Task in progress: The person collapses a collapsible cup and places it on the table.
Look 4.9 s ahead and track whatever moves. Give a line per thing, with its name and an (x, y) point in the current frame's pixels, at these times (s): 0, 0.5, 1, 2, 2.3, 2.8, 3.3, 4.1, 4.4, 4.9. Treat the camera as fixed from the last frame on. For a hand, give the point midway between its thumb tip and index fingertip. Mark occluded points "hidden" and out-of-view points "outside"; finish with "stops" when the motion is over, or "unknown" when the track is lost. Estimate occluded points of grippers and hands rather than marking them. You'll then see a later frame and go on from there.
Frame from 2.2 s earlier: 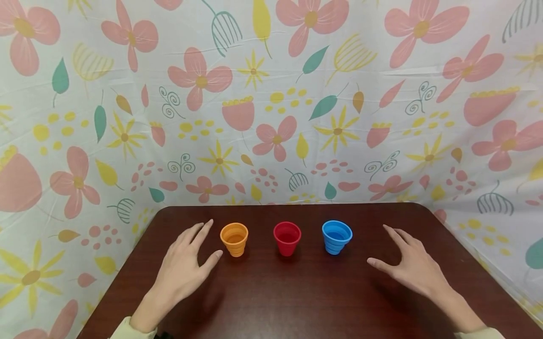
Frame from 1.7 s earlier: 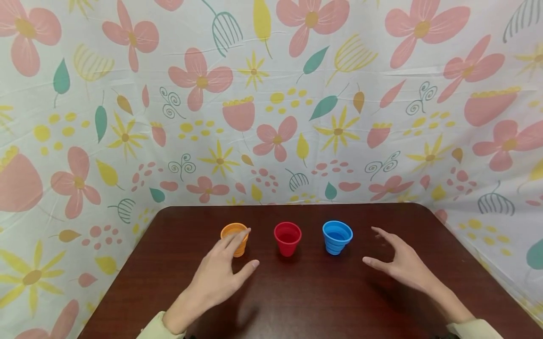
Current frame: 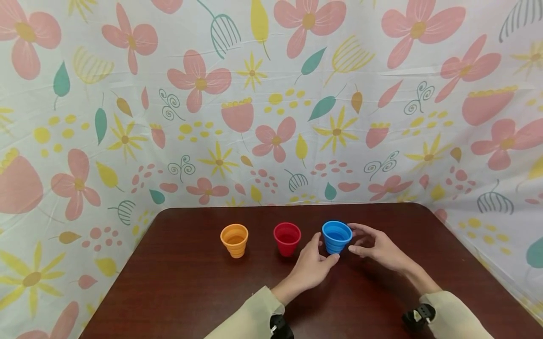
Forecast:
blue collapsible cup: (336, 237) (336, 236) (337, 237) (341, 248) (339, 251) (330, 256) (316, 263) (299, 267) (297, 267) (296, 264)
left hand: (338, 243) (338, 235) (341, 234) (344, 246) (342, 248) (335, 253) (319, 259) (300, 261) stops
right hand: (358, 237) (357, 235) (356, 235) (360, 245) (358, 248) (351, 254) (336, 260) (321, 264) stops

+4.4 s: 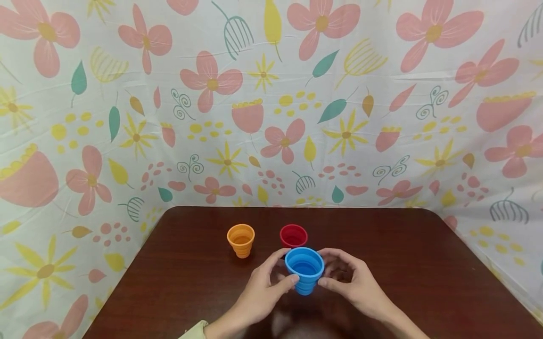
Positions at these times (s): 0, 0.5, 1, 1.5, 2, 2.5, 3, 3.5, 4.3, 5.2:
left hand: (305, 262) (303, 262) (293, 258) (293, 266) (295, 268) (296, 260) stops

